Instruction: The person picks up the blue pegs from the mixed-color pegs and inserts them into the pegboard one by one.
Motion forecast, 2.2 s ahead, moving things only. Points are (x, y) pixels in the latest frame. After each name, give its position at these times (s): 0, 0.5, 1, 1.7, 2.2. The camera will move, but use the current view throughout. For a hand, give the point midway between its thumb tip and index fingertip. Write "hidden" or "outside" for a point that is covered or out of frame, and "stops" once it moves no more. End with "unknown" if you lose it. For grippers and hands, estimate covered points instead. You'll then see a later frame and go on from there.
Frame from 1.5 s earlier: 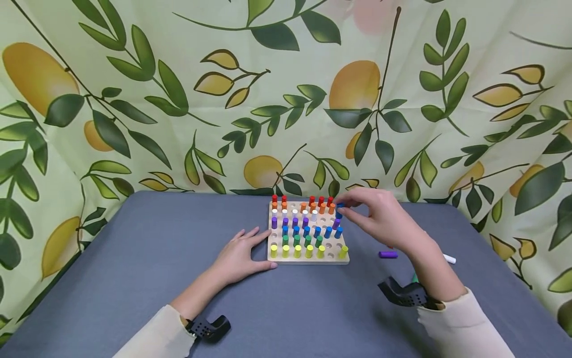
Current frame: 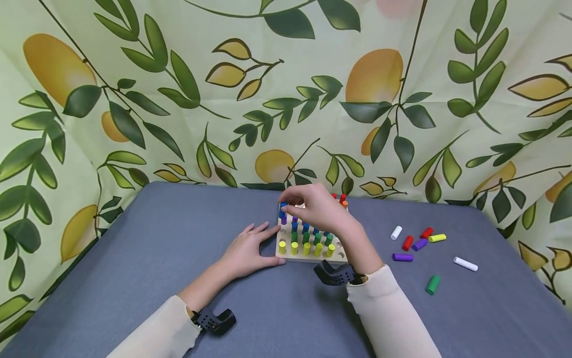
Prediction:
blue peg: (282, 210) (285, 221) (284, 227) stops
right hand: (283, 208) (284, 220) (283, 226) stops

